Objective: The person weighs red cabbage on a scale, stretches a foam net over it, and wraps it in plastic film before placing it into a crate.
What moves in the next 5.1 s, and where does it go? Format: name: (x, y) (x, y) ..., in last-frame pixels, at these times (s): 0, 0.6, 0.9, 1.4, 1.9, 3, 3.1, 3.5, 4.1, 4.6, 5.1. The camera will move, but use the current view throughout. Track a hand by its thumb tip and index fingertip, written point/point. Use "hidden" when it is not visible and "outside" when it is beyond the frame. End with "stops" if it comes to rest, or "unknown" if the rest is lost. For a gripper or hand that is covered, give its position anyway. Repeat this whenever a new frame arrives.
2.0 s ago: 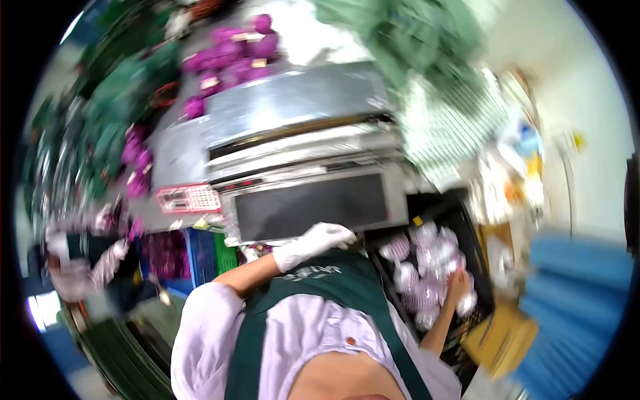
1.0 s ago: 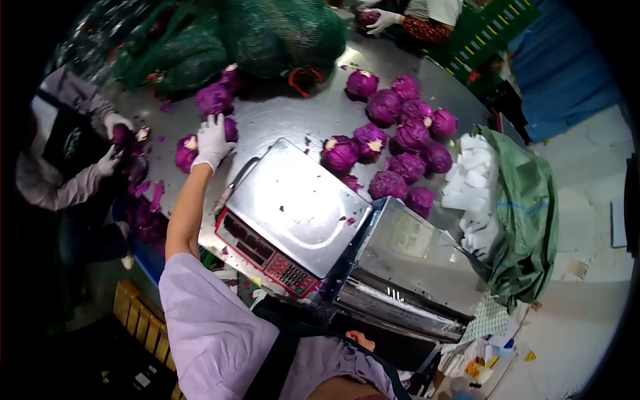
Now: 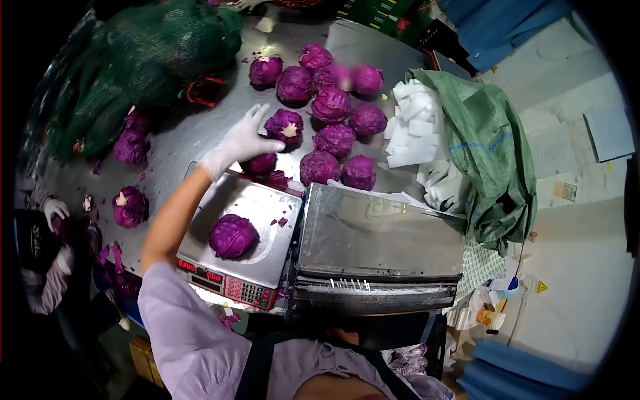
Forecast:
red cabbage with pale stem: (285, 129) (275, 113) (195, 193) (198, 213) stops
round red cabbage: (334, 141) (334, 141) (334, 141) (332, 141) (335, 144) (270, 388) (267, 392) (230, 384) (119, 268) (100, 245) (52, 285)
left hand: (279, 151)/(266, 109) (281, 131)/(271, 92) (207, 194)/(191, 164) (183, 193)/(187, 189) (165, 210)/(165, 196) (259, 351)/(248, 313) (260, 355)/(246, 318) (218, 349)/(213, 316) (109, 272)/(123, 259) (92, 242)/(112, 242) (152, 280)/(155, 275)
right hand: (332, 346)/(329, 342) (332, 342)/(329, 337) (358, 317)/(358, 312) (327, 131)/(350, 125) (349, 133)/(351, 132) (282, 354)/(284, 321) (282, 358)/(283, 324) (272, 353)/(266, 322) (281, 344)/(277, 331) (298, 335)/(298, 322) (418, 226)/(418, 216)

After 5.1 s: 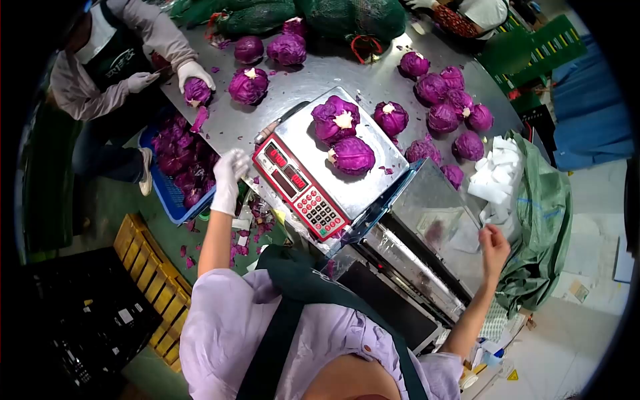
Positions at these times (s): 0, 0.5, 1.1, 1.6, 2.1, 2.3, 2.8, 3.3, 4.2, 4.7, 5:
red cabbage: (352, 156) (352, 156) (352, 156) (368, 168) (370, 160) (371, 165) (362, 177) (362, 177) (370, 164) (363, 167) (365, 153)
red cabbage with pale stem: (336, 120) (336, 120) (335, 123) (333, 125) (333, 125) (333, 125) (333, 125) (333, 125) (329, 128) (311, 142) (320, 151)
white foam net sleeve: hidden (485, 218) (509, 221) (537, 210) (458, 309) (452, 302) (449, 278) (362, 255) (349, 144) (335, 153) (343, 150)
left hand: (232, 151)/(237, 150) (258, 155)/(259, 153) (338, 114)/(331, 102) (356, 183)/(394, 158) (374, 175)/(391, 144) (373, 181)/(387, 146) (415, 239)/(424, 228) (358, 221)/(368, 229) (323, 101)/(321, 102) (312, 111)/(329, 120) (325, 128)/(337, 132)
right hand: (483, 232)/(485, 226) (479, 234)/(479, 230) (532, 219)/(531, 216) (551, 251)/(557, 253) (523, 271)/(521, 253) (506, 249)/(503, 240) (421, 225)/(427, 220) (398, 241)/(398, 237) (385, 165)/(390, 168) (388, 153)/(369, 148) (381, 143)/(368, 137)

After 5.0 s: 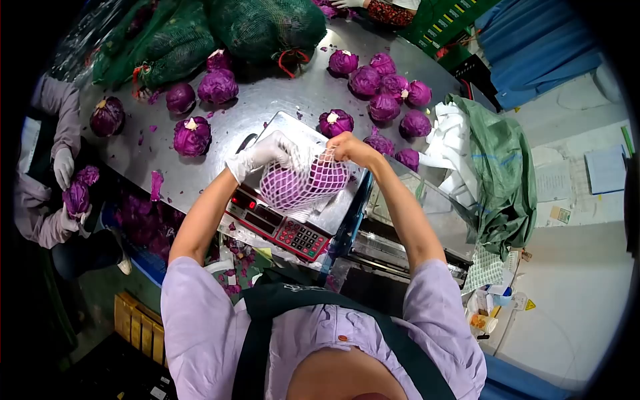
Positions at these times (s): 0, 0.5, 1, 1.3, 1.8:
red cabbage: (327, 173) (327, 180) (399, 187) (459, 201) (470, 215)
red cabbage with pale stem: (285, 185) (291, 197) (373, 219) (447, 225) (452, 234)
white foam net sleeve: (305, 177) (307, 190) (384, 204) (450, 213) (460, 226)
left hand: (284, 164)/(296, 163) (271, 222)/(271, 165) (370, 248)/(373, 191) (448, 250)/(453, 203) (428, 250)/(447, 230)
right hand: (337, 158)/(323, 156) (341, 179)/(347, 163) (397, 193)/(398, 163) (453, 195)/(451, 180) (474, 225)/(476, 208)

